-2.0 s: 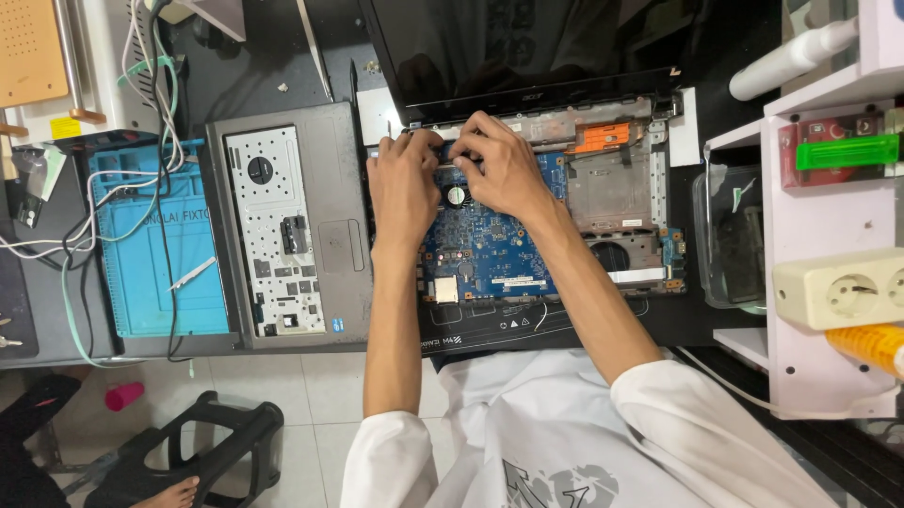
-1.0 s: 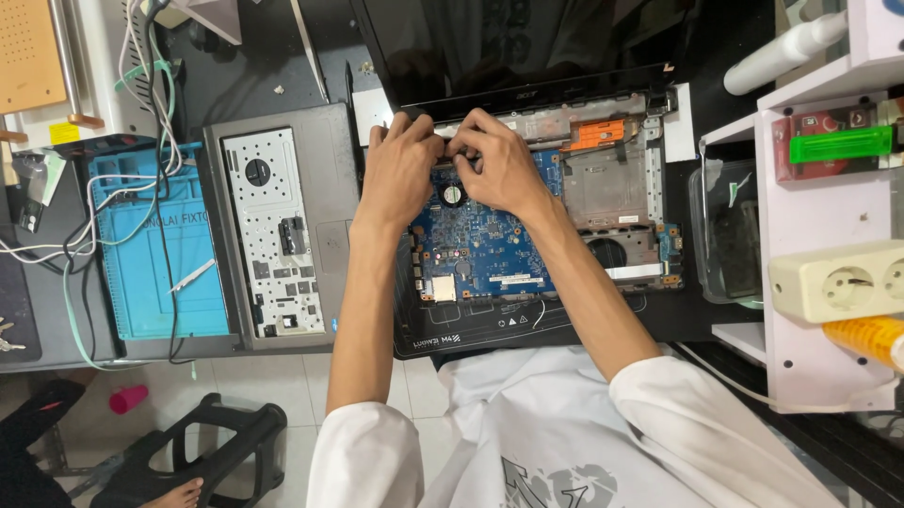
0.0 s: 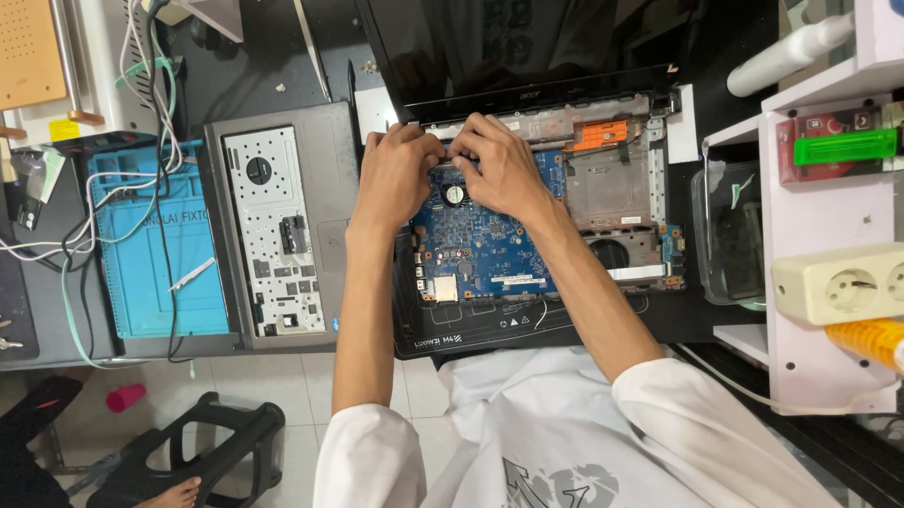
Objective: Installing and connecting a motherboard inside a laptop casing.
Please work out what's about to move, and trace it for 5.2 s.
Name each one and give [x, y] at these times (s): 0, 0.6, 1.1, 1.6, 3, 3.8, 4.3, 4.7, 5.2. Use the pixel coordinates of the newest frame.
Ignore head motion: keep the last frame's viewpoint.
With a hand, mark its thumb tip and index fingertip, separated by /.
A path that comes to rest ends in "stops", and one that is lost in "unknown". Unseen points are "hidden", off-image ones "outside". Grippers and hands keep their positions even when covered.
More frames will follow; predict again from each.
left hand: [427, 157]/[437, 156] [425, 160]/[435, 159] [432, 156]/[442, 151] [435, 151]/[442, 151] [426, 156]/[416, 135] [423, 157]/[410, 130] [428, 158]/[419, 134] [434, 165]/[435, 150] [421, 145]/[424, 144]
right hand: [459, 161]/[460, 158] [459, 158]/[459, 154] [467, 150]/[452, 134] [466, 148]/[454, 135] [456, 160]/[445, 134] [456, 158]/[446, 134] [458, 156]/[447, 137] [456, 151]/[447, 131] [462, 156]/[445, 128]

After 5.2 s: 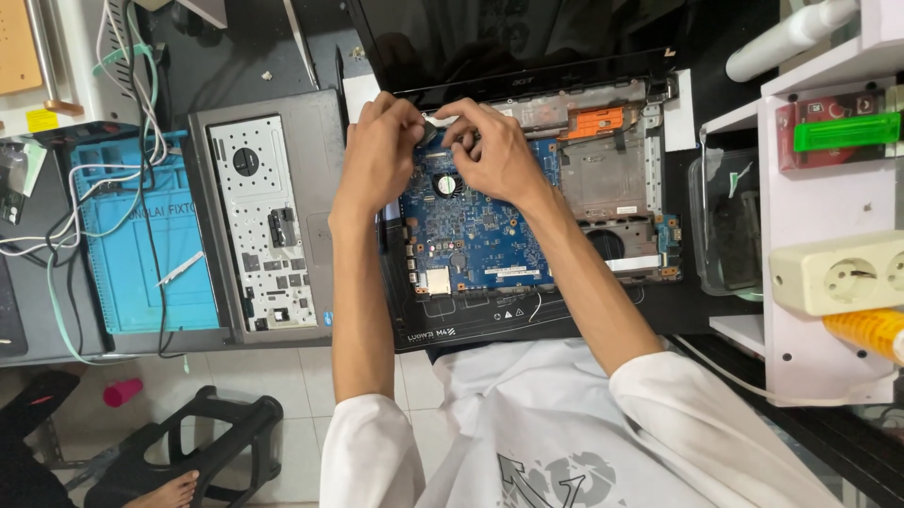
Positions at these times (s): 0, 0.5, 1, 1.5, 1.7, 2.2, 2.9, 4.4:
left hand: [415, 133]/[418, 131] [415, 131]/[417, 128] [410, 147]/[428, 134] [413, 149]/[428, 140] [414, 146]/[429, 138] [415, 150]/[428, 143] [405, 149]/[426, 138] [409, 172]/[426, 142]
right hand: [458, 145]/[439, 115] [458, 153]/[440, 103] [461, 141]/[446, 97] [452, 144]/[442, 99] [454, 147]/[442, 101] [454, 148]/[443, 107] [461, 144]/[438, 111] [460, 147]/[447, 144]

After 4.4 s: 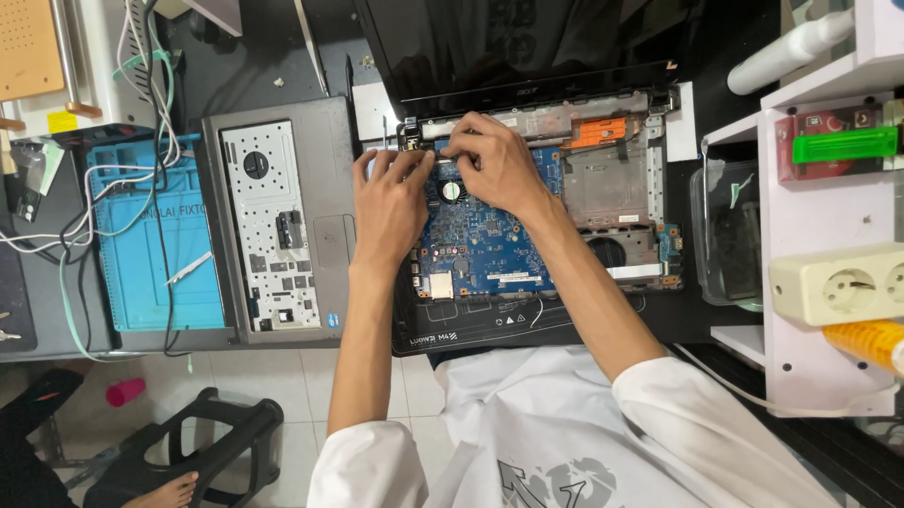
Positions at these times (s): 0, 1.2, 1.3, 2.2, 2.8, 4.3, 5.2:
left hand: [414, 179]/[430, 150] [401, 177]/[414, 143] [400, 183]/[416, 144] [402, 172]/[424, 152] [387, 161]/[419, 145] [401, 169]/[407, 150] [390, 172]/[418, 144]

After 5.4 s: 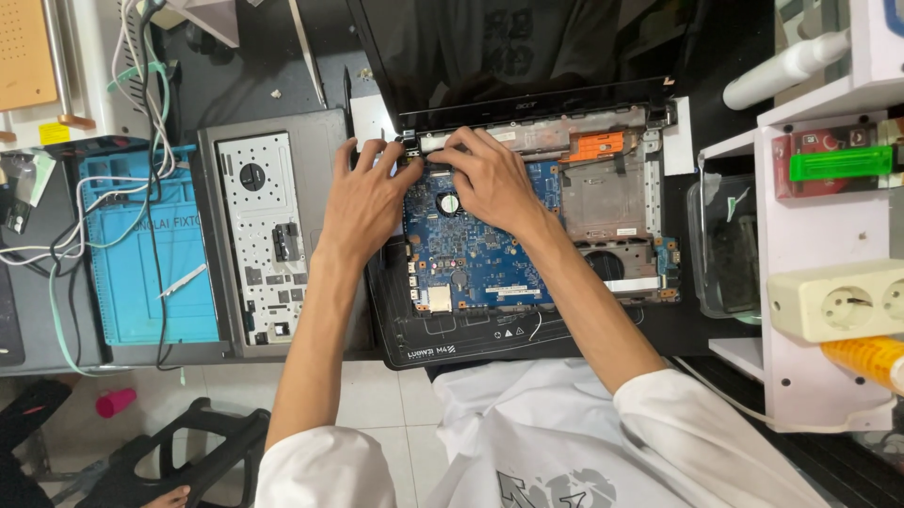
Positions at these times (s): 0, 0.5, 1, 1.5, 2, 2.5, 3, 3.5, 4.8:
left hand: [390, 181]/[416, 156] [383, 186]/[411, 155] [393, 181]/[415, 159] [385, 184]/[413, 158] [391, 184]/[421, 162] [385, 196]/[417, 162] [387, 184]/[413, 161] [389, 185]/[413, 158] [375, 180]/[393, 157]
right hand: [463, 171]/[435, 157] [460, 171]/[432, 157] [460, 172]/[432, 156] [461, 171]/[435, 155] [460, 171]/[436, 157] [451, 169]/[435, 156] [445, 167]/[445, 163] [445, 155]/[448, 153] [454, 140]/[452, 136]

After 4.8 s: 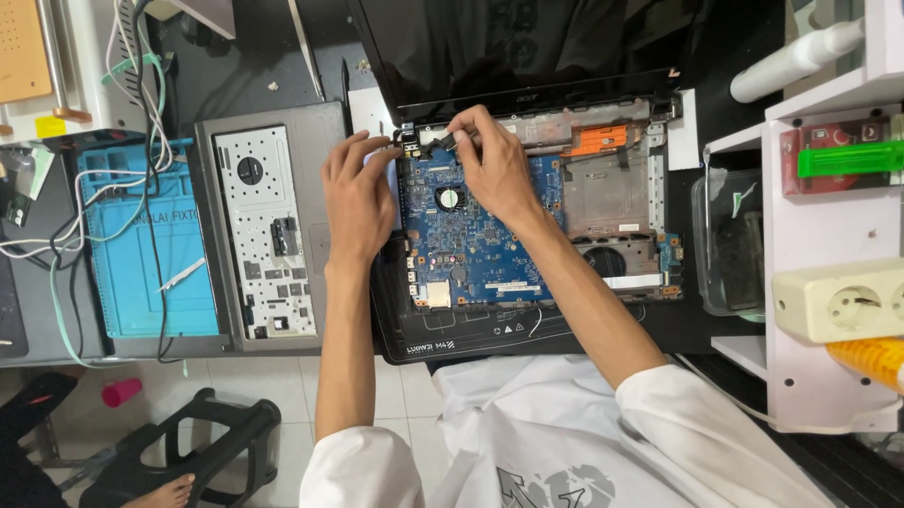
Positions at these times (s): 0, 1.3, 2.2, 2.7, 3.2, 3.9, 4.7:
left hand: [376, 174]/[395, 150] [401, 184]/[423, 151] [404, 174]/[418, 148] [397, 179]/[422, 142] [395, 186]/[418, 153] [393, 180]/[425, 152] [401, 179]/[427, 151]
right hand: [457, 133]/[455, 129] [458, 128]/[457, 127] [453, 140]/[448, 137] [454, 142]/[448, 137] [454, 150]/[443, 143] [452, 157]/[443, 154] [450, 162]/[447, 151]

